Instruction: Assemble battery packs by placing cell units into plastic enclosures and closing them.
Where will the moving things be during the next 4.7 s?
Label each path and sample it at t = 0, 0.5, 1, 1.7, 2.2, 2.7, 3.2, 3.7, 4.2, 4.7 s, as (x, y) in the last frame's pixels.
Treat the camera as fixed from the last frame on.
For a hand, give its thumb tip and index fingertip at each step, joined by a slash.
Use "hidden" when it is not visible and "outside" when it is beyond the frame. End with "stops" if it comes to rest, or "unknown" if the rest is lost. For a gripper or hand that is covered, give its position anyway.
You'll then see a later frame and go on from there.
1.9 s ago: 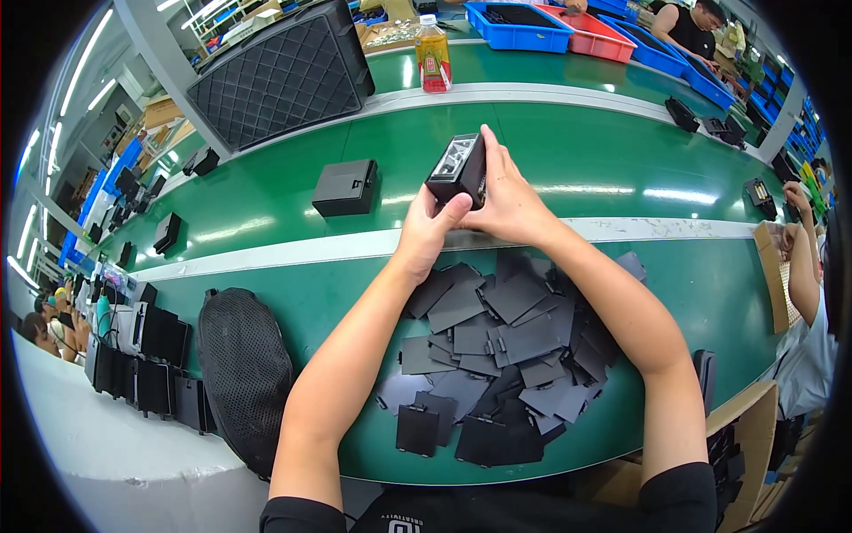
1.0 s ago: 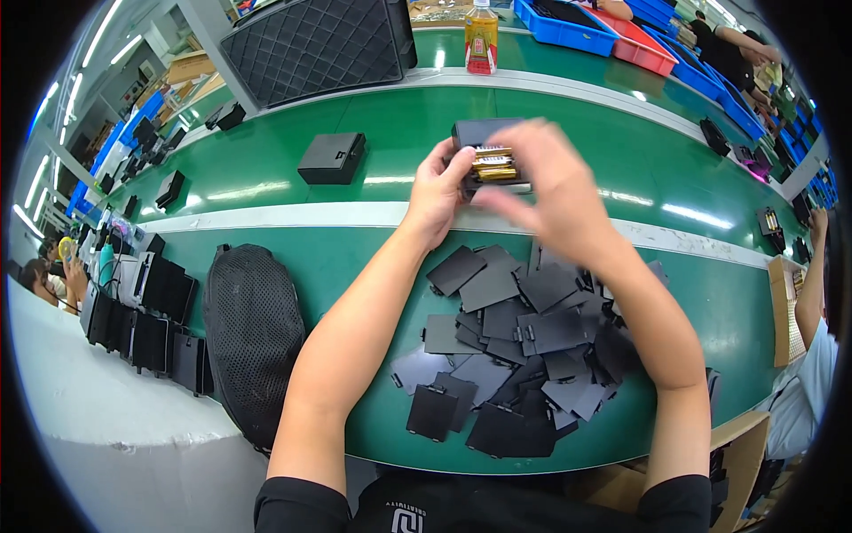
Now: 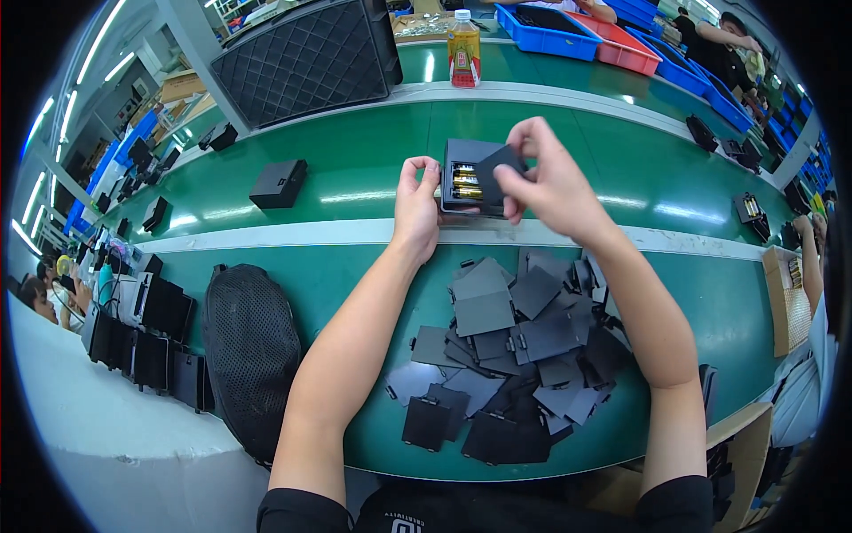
black plastic battery enclosure: (473, 176) (488, 171) (486, 176) (479, 181) (495, 188) (519, 177) (464, 170) (301, 183) stops
black plastic battery enclosure: (751, 215) (751, 215) (751, 215) (751, 215) (751, 215) (751, 215) (688, 197) (694, 201) (669, 186) (533, 158)
flat black battery cover: (501, 173) (491, 179) (486, 184) hidden hidden hidden hidden hidden hidden hidden
left hand: (433, 164)/(433, 167) (465, 177)/(454, 169) (474, 188)/(451, 175) (476, 191)/(469, 156) (468, 178)/(468, 158) (473, 183)/(454, 158) (436, 173)/(421, 161) (456, 179)/(455, 167) (475, 192)/(478, 182) (497, 191)/(508, 190)
right hand: (488, 200)/(482, 175) (498, 174)/(504, 161) (492, 184)/(501, 166) (495, 193)/(504, 147) (492, 180)/(495, 157) (505, 151)/(509, 152) (689, 211)/(675, 166) (677, 177)/(698, 184) (651, 190)/(685, 177) (529, 190)/(552, 125)

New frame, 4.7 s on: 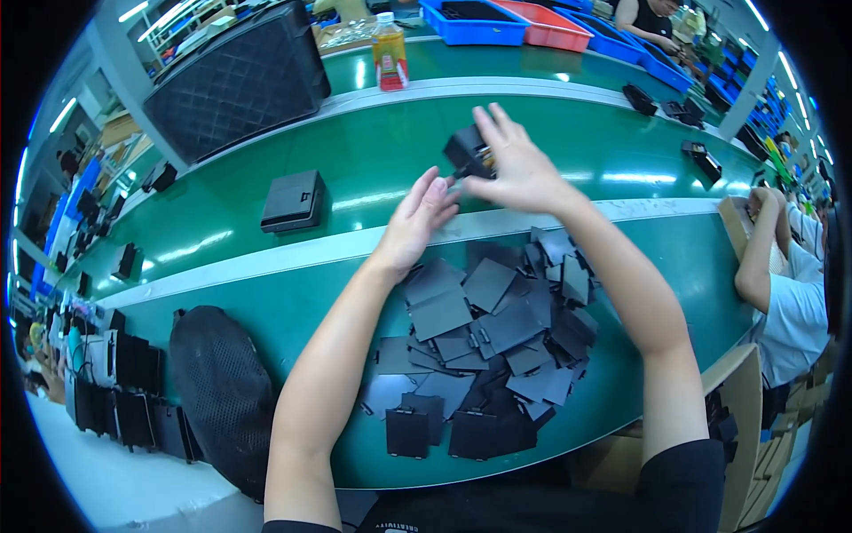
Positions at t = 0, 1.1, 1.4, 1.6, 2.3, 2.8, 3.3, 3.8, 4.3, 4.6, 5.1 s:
black plastic battery enclosure: (470, 152) (437, 186) (442, 186) (444, 191) (441, 184) (439, 191) (438, 189) (414, 183) (475, 133) (469, 137) (469, 137)
black plastic battery enclosure: (703, 161) (703, 161) (703, 161) (703, 161) (703, 161) (703, 161) (703, 161) (703, 161) (703, 161) (668, 155) (608, 149)
flat black battery cover: (439, 314) (435, 321) (455, 183) (445, 181) (438, 187) (435, 197) hidden hidden hidden hidden hidden
left hand: (439, 189)/(450, 187) (397, 170)/(403, 178) (393, 175)/(401, 182) (396, 176)/(400, 182) (418, 187)/(406, 180) (405, 182)/(391, 186) (405, 185)/(385, 190) (380, 175)/(376, 180) (415, 185)/(404, 167) (425, 191)/(421, 177) (424, 190)/(426, 185)
right hand: (471, 183)/(487, 115) (459, 320)/(437, 299) (467, 215)/(452, 189) (464, 205)/(447, 182) (445, 202)/(436, 165) (439, 182)/(453, 149) (446, 170)/(440, 165) (433, 215)/(413, 158) (479, 159)/(475, 124) (558, 124)/(560, 96) (594, 122)/(609, 115)

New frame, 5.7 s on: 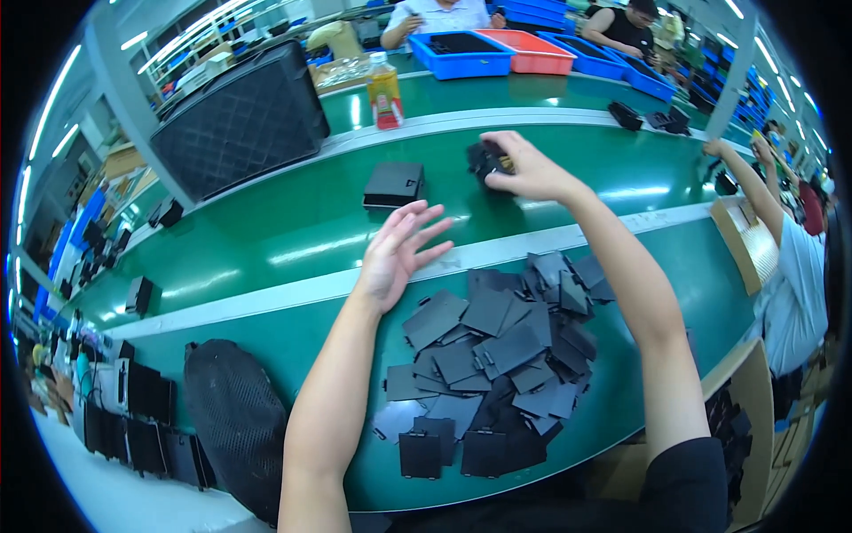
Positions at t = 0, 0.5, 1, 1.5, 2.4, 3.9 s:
black plastic battery enclosure: (490, 163) (433, 197) (433, 214) (413, 220) (434, 221) (395, 216)
flat black battery cover: (434, 320) (434, 320) (434, 320) (434, 320) (437, 207) (399, 209)
left hand: (415, 214)/(426, 206) (410, 215)/(426, 209) (426, 222)/(424, 210) (390, 209)/(383, 212) (396, 218)/(399, 220) (383, 221)/(364, 215)
right hand: (500, 176)/(497, 140) (428, 233)/(421, 169) (424, 218)/(437, 174) (436, 258)/(432, 227) (453, 200)/(451, 190) (522, 168)/(520, 170)

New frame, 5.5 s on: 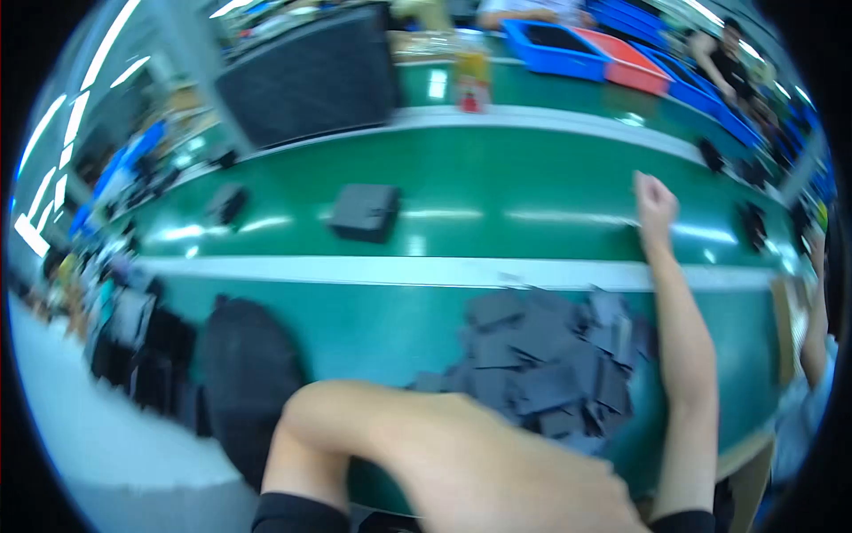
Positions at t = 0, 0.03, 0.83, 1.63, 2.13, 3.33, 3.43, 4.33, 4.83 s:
black plastic battery enclosure: (754, 227) (754, 227) (754, 227) (754, 227) (754, 227) (754, 227) (754, 227) (657, 190) (588, 187)
left hand: outside outside (509, 237)/(490, 248) (506, 252)/(495, 257) (508, 255)/(499, 260) (500, 258)/(481, 262) (494, 256)/(474, 262) (491, 245)/(471, 254) (502, 201)/(515, 206)
right hand: (635, 179)/(633, 190) (638, 180)/(636, 192) (605, 194)/(614, 209) (597, 204)/(611, 220) (595, 204)/(609, 221) (590, 202)/(599, 210) (593, 191)/(604, 190) (628, 193)/(639, 167) (587, 205)/(587, 183)

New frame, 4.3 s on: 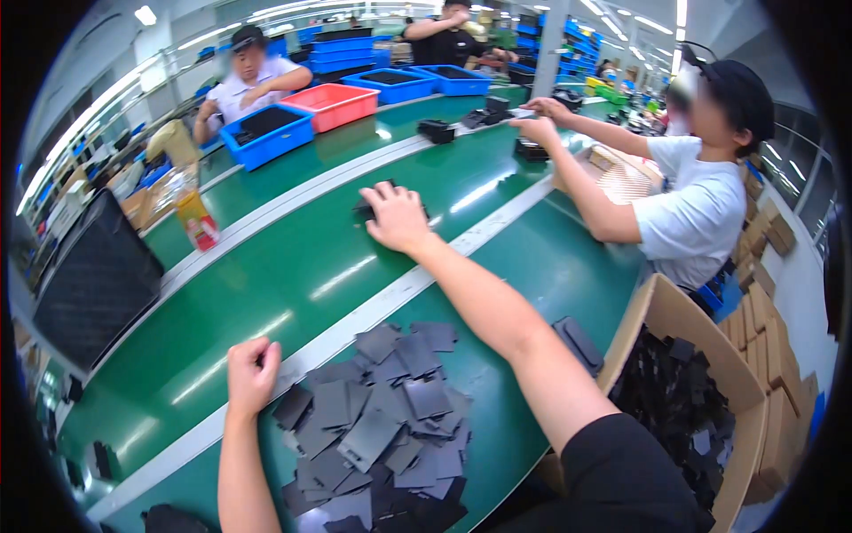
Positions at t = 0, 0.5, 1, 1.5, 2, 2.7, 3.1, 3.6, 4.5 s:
black plastic battery enclosure: (386, 207) (276, 275) (227, 358) (248, 334) (256, 331) (251, 332) (260, 326) (263, 326) (256, 323)
flat black battery cover: hidden hidden hidden (299, 403) (299, 403) (299, 403) (299, 406) (290, 303) (286, 311)
left hand: (275, 350)/(265, 367) (259, 311)/(275, 306) (239, 316)/(258, 301) (246, 324)/(248, 322) (261, 318)/(260, 320) (255, 313)/(253, 316) (240, 317)/(248, 321) (249, 313)/(254, 320) (269, 325)/(255, 321)
right hand: (376, 221)/(373, 193) (323, 269)/(310, 251) (308, 319)/(279, 314) (291, 352)/(291, 300) (288, 341)/(265, 284) (287, 308)/(285, 280) (310, 402)/(273, 391) (285, 304)/(292, 288) (292, 307)/(290, 268)

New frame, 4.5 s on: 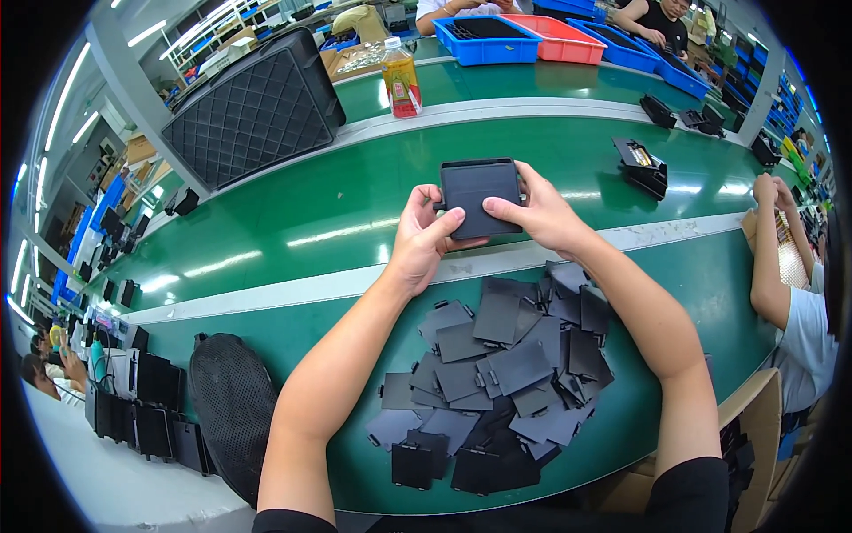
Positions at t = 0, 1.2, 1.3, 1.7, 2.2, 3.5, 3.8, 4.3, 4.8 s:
black plastic battery enclosure: (481, 199) (436, 191) (433, 191) (302, 223) stops
black plastic battery enclosure: (642, 167) (600, 166) (599, 168) (578, 176) (548, 173) (475, 199) (455, 197) (462, 204) (464, 207)
flat black battery cover: (481, 205) (436, 190) (435, 189) hidden hidden hidden hidden hidden hidden
flat black battery cover: (498, 317) (498, 317) (498, 317) (498, 317) (498, 317) (498, 317) (498, 317) (482, 252) (470, 194)
left hand: (460, 210)/(442, 200) (429, 201)/(407, 188) (424, 202)/(402, 187) (426, 202)/(421, 182) (460, 218)/(466, 204) (458, 193)/(459, 186) (430, 183)/(429, 184) (422, 190)/(429, 196) (432, 189)/(438, 195)
right hand: (490, 203)/(497, 166) (584, 161)/(578, 122) (578, 153)/(581, 120) (557, 145)/(581, 155) (539, 150)/(566, 156) (472, 188)/(486, 179) (483, 260)/(498, 216) (511, 260)/(494, 248) (487, 217)/(472, 195)

